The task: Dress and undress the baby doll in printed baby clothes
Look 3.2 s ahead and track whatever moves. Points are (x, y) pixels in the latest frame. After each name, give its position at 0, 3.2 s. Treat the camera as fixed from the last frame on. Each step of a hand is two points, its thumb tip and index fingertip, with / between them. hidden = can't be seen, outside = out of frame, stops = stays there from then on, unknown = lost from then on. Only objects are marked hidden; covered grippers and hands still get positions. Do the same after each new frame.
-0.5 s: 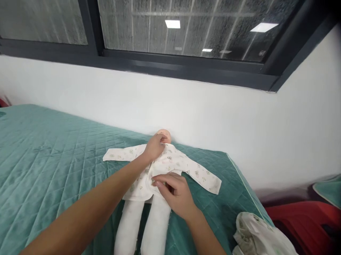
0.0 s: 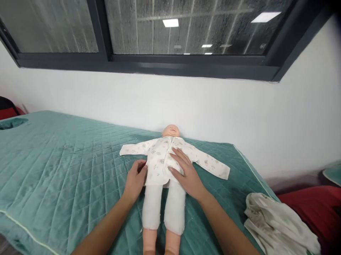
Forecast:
left hand: (148, 164)/(150, 161) (140, 179)/(143, 177)

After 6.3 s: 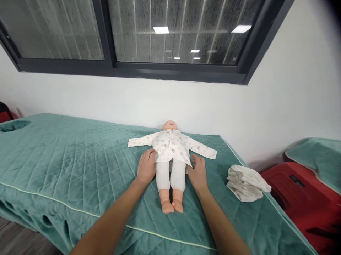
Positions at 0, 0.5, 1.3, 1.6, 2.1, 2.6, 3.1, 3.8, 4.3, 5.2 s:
white printed baby shirt: (172, 146) (171, 147) (171, 148) (183, 144) stops
white printed baby pants: (247, 183) (247, 183) (247, 183) (247, 183) (220, 193) (216, 213) (154, 230) outside outside (148, 205)
left hand: (152, 160)/(157, 153) (147, 157)/(149, 153) unknown
right hand: (189, 163)/(190, 154) (193, 168)/(190, 157) (207, 164)/(202, 165) (224, 179)/(223, 171) (229, 173)/(226, 168) (236, 151)/(225, 147) (196, 207)/(196, 180) outside/(218, 223) (148, 174)/(173, 179) (165, 173)/(159, 170)

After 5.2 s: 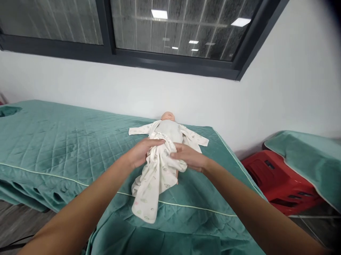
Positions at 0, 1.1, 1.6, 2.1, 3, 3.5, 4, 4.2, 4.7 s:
white printed baby pants: (156, 175) (173, 169) (178, 188) (170, 187) (172, 160) (169, 157) (166, 153) (167, 156) (168, 156)
left hand: (169, 143)/(172, 144) (175, 164)/(176, 160) (176, 171)/(176, 170) (178, 175)/(179, 173) (183, 142)/(183, 143) (176, 135)/(175, 134) (167, 132)/(166, 134) (171, 136)/(171, 136) (166, 132)/(168, 132)
right hand: (170, 151)/(164, 150) (187, 142)/(174, 145) (183, 178)/(180, 169) (181, 170)/(179, 164) (187, 146)/(185, 142) (183, 143)/(184, 139) (165, 138)/(166, 139) (172, 137)/(175, 138) (170, 139)/(167, 135)

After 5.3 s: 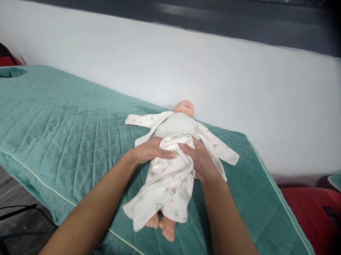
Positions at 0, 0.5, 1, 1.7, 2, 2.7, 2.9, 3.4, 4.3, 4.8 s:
white printed baby pants: (168, 178) (168, 183) (175, 211) (165, 219) (164, 216) (161, 203) (160, 195) (162, 182) (163, 179) (165, 179)
left hand: (176, 157)/(178, 153) (173, 144)/(178, 142) (171, 197)/(178, 185) (139, 239)/(136, 227) (137, 215)/(132, 217) (141, 171)/(143, 170) (145, 161)/(147, 157) (152, 147)/(152, 143) (151, 143)/(154, 139) (150, 142)/(152, 138)
right hand: (180, 142)/(176, 139) (177, 156)/(171, 143) (170, 163)/(172, 159) (167, 178)/(164, 182) (163, 178)/(167, 181) (164, 180)/(159, 174) (164, 175)/(159, 170) (168, 162)/(167, 164) (169, 162)/(164, 156) (177, 156)/(172, 153)

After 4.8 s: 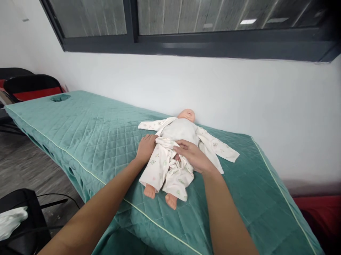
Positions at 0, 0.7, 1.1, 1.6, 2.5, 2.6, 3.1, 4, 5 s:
white printed baby pants: (168, 169) (170, 165) (169, 166) (169, 161) (169, 165) stops
left hand: (156, 141)/(158, 139) (152, 138)/(156, 135) (189, 140)/(183, 140) (180, 132)/(174, 133) (161, 139)/(162, 138) (160, 140)/(161, 139) (161, 131)/(162, 129) (160, 133)/(164, 135) (161, 140)/(157, 140)
right hand: (174, 147)/(172, 146) (190, 138)/(191, 139) (189, 137)/(189, 139) (188, 136)/(189, 141) (190, 144)/(194, 146) (190, 146)/(194, 148) (192, 151)/(194, 152) (189, 153)/(193, 149) (192, 150)/(197, 152)

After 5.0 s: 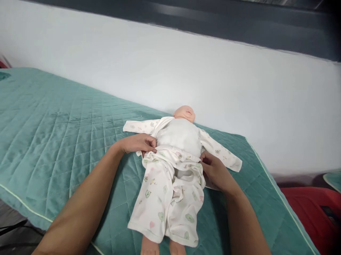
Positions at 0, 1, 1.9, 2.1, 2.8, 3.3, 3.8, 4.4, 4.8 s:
left hand: (157, 153)/(150, 152) (153, 145)/(147, 144) (159, 148)/(161, 147) (160, 149)/(161, 147) (151, 154)/(158, 157) (154, 150)/(154, 153) (157, 146)/(156, 147) (159, 149)/(162, 144) (158, 149)/(161, 147)

